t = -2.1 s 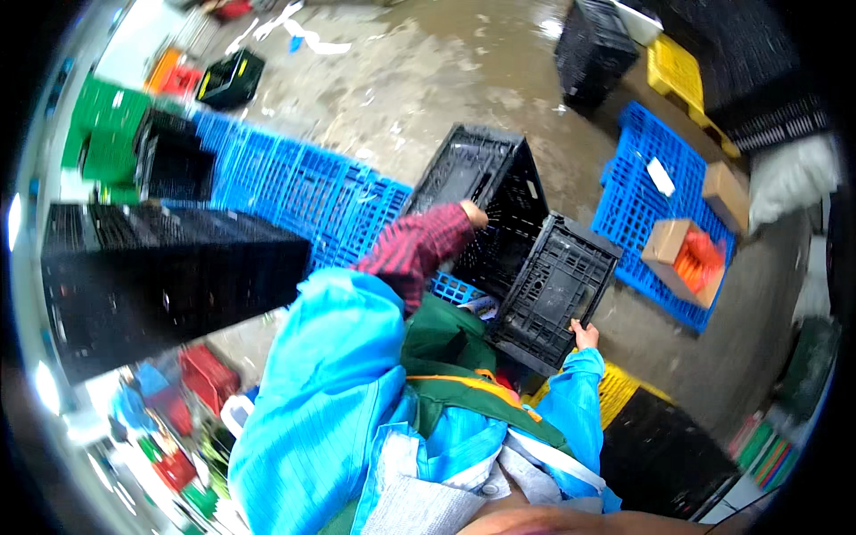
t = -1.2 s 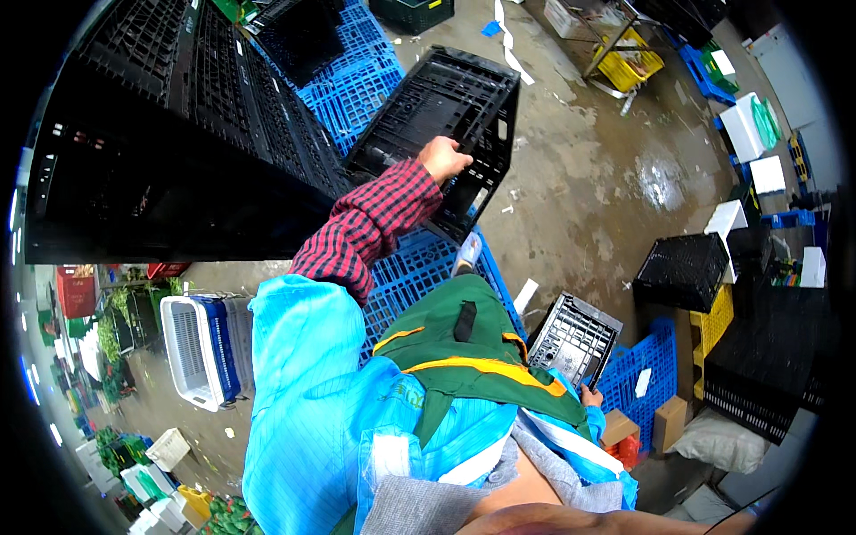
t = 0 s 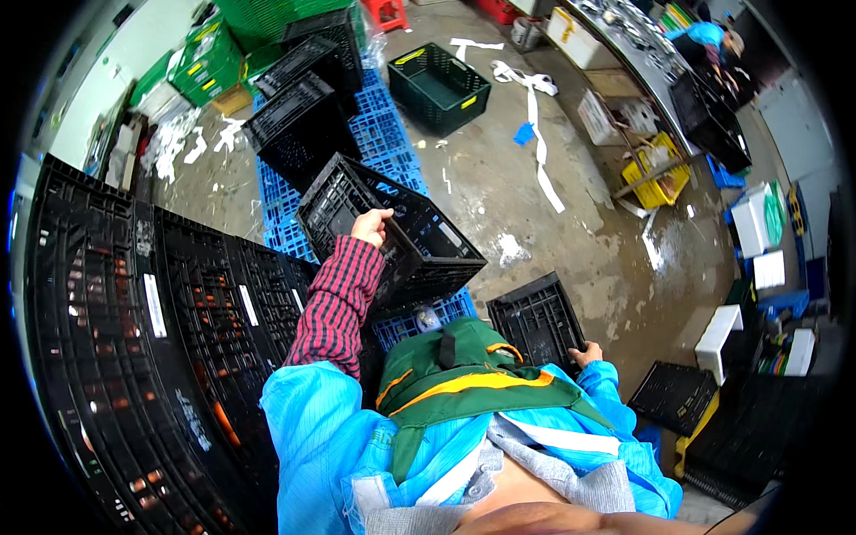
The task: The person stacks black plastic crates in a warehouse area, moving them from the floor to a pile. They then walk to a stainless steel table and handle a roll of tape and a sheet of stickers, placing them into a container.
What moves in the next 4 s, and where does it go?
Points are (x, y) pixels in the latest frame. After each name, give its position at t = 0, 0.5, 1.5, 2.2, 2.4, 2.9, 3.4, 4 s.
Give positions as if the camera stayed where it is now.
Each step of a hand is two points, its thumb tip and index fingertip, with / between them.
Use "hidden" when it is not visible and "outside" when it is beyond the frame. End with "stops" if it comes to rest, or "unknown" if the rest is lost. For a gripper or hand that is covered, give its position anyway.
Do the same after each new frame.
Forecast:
black plastic crate: (388, 234) (342, 179) (346, 139) (332, 169) stops
black plastic crate: (538, 324) (510, 230) (373, 8) (304, 61) (288, 58) (277, 50) (271, 62) (266, 57)
left hand: (391, 211)/(387, 215) (351, 122)/(346, 128) (345, 138)/(338, 144) (279, 194)/(282, 200) (271, 209)/(277, 212) (253, 205)/(257, 210) (227, 208)/(232, 219) (192, 198)/(195, 205)
right hand: (572, 352)/(586, 345) (540, 256)/(546, 259) outside (358, 63)/(349, 60) (315, 67)/(314, 63) (262, 86)/(264, 76) (265, 87)/(270, 79) (257, 80)/(272, 72)

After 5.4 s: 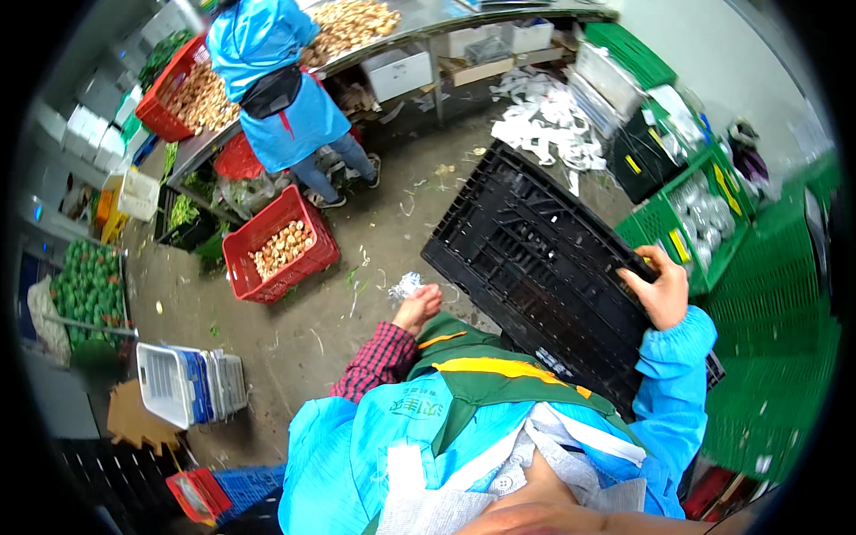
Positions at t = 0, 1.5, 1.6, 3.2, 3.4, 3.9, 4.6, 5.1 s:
black plastic crate: (555, 267) (608, 52) (619, 49) (627, 34) stops
left hand: (436, 288)/(440, 286) (578, 16)/(587, 24) (591, 16)/(599, 24) (542, 106)/(542, 111) (543, 119)/(543, 122) (484, 23)/(478, 30) (507, 97)/(507, 106) (472, 79)/(470, 85)
right hand: (627, 274)/(642, 254) (602, 2)/outside (614, 5)/outside (541, 59)/(529, 57) (504, 32)/(484, 29) (470, 11)/(459, 16) (486, 47)/(489, 54) (458, 35)/(453, 41)

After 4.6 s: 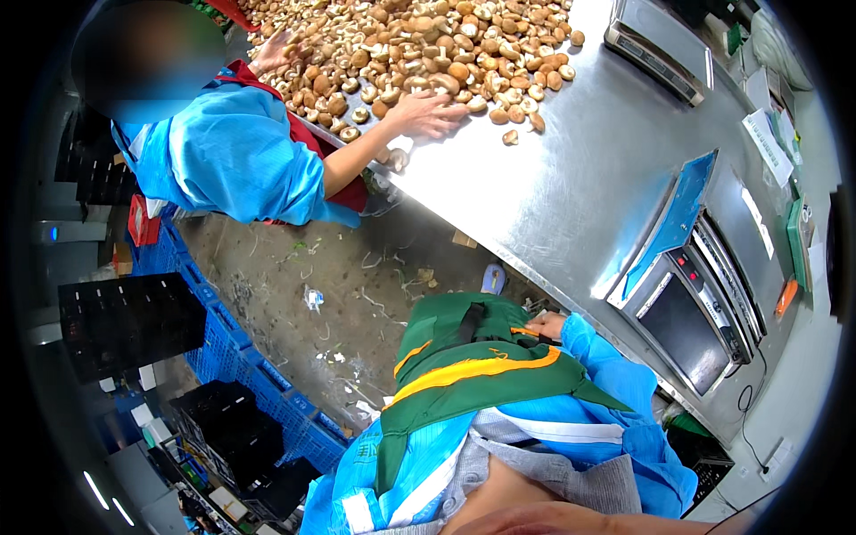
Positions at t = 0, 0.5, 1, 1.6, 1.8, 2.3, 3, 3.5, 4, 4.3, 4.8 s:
left hand: (402, 388)/(399, 384) (401, 344)/(402, 338) (393, 339)/(396, 330) (378, 349)/(382, 341) (386, 356)/(390, 348) (382, 337)/(393, 337) (272, 283)/(276, 257) unknown
right hand: (525, 328)/(525, 327) (462, 308)/(463, 294) (350, 345)/(350, 333) (381, 369)/(380, 363) (381, 385)/(385, 377) (385, 381)/(386, 372) (494, 291)/(499, 268) (542, 342)/(554, 327) (513, 377)/(528, 373) (523, 372)/(527, 363) (557, 391)/(554, 374)

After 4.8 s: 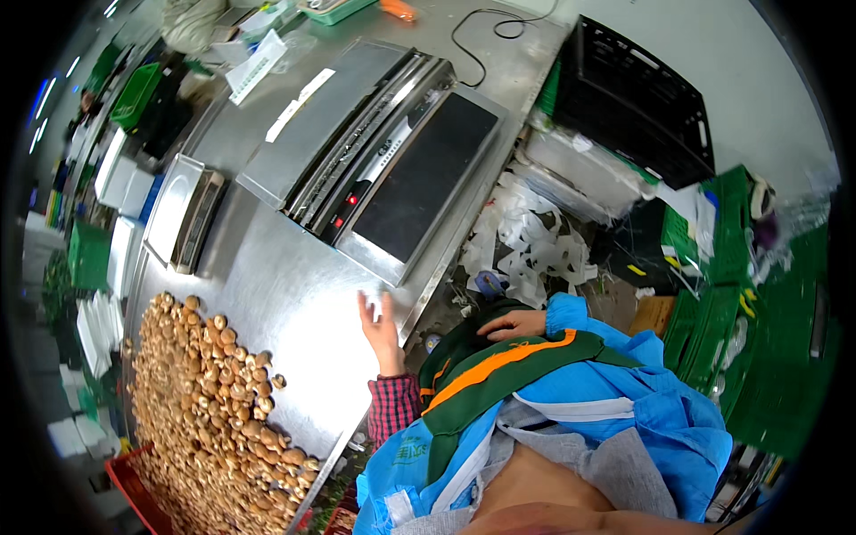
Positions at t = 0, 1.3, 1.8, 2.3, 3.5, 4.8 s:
bag of carrots: (397, 9) (397, 9) (397, 9) (398, 2) (428, 18) (428, 18)
cream and green plastic basket: (334, 8) (334, 8) (334, 8) (334, 8) outside (385, 18)
left hand: (388, 299)/(363, 293) (466, 233)/(453, 231) (497, 176)/(446, 198) (503, 173)/(455, 212) unknown
right hand: (492, 337)/(481, 334) (534, 133)/(521, 128) (409, 47)/(399, 47) (389, 20)/(383, 14) (366, 11)/(362, 12) (383, 20)/(376, 20)

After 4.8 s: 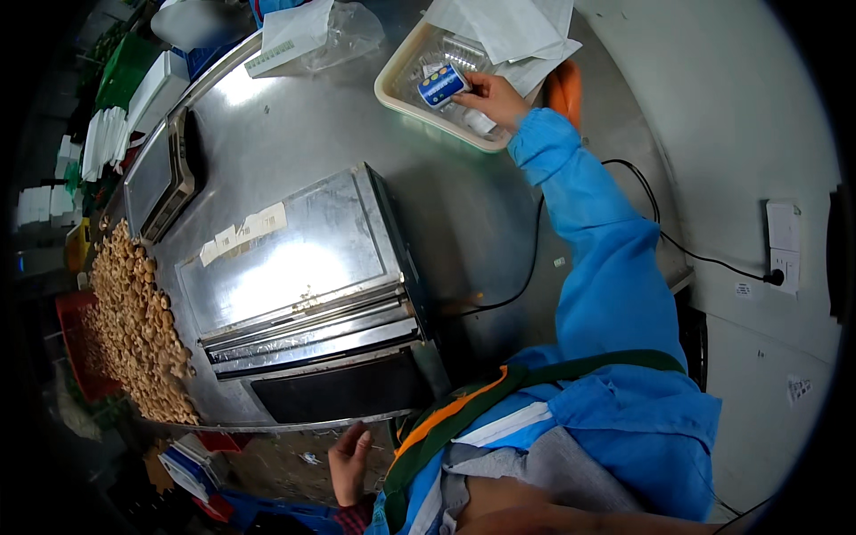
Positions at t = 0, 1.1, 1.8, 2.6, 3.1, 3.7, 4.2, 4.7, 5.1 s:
roll of blue and white stickers: (443, 86) (339, 496) (312, 480) (472, 402) (467, 378) (497, 350) stops
left hand: (372, 436)/(361, 425) (378, 442)/(333, 401) (354, 446)/(308, 416) (406, 425)/(378, 386) (405, 421)/(380, 386) (396, 404)/(379, 373) (369, 412)/(340, 406) (377, 406)/(338, 399) (376, 406)/(339, 399)
right hand: (452, 102)/(449, 87) (373, 408)/(353, 389) (354, 442)/(317, 414) (491, 379)/(469, 338) (489, 371)/(461, 334) (494, 299)/(488, 281) (453, 210)/(450, 195) (489, 255)/(482, 227) (479, 260)/(479, 232)

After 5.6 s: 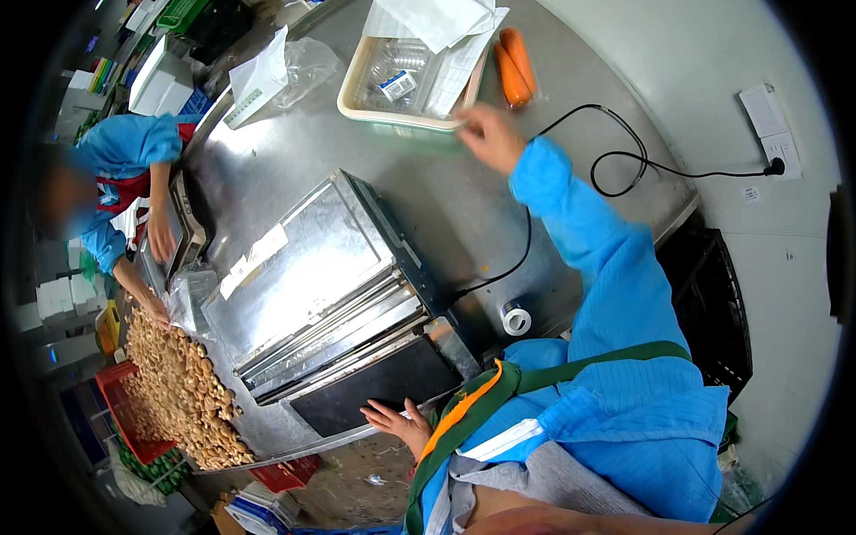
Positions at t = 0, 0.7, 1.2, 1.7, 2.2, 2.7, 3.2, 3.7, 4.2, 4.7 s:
roll of blue and white stickers: (515, 318) (515, 318) (515, 318) (515, 318) (509, 315) (481, 362) (475, 371) (511, 313) (531, 319) (531, 319)
left hand: (407, 400)/(371, 400) (407, 402)/(373, 403) (406, 400)/(372, 401) (404, 399)/(366, 400) (412, 399)/(373, 395) (455, 395)/(444, 371) (467, 398)/(452, 372) (458, 391)/(447, 368) (451, 382)/(440, 361) (445, 383)/(434, 363)
right hand: (464, 138)/(461, 120) outside (494, 24)/(483, 12) (523, 245)/(499, 219) (522, 328)/(499, 301) (510, 365)/(473, 344) (500, 374)/(467, 361) (520, 331)/(499, 299) (509, 316)/(489, 293) (493, 328)/(471, 309)

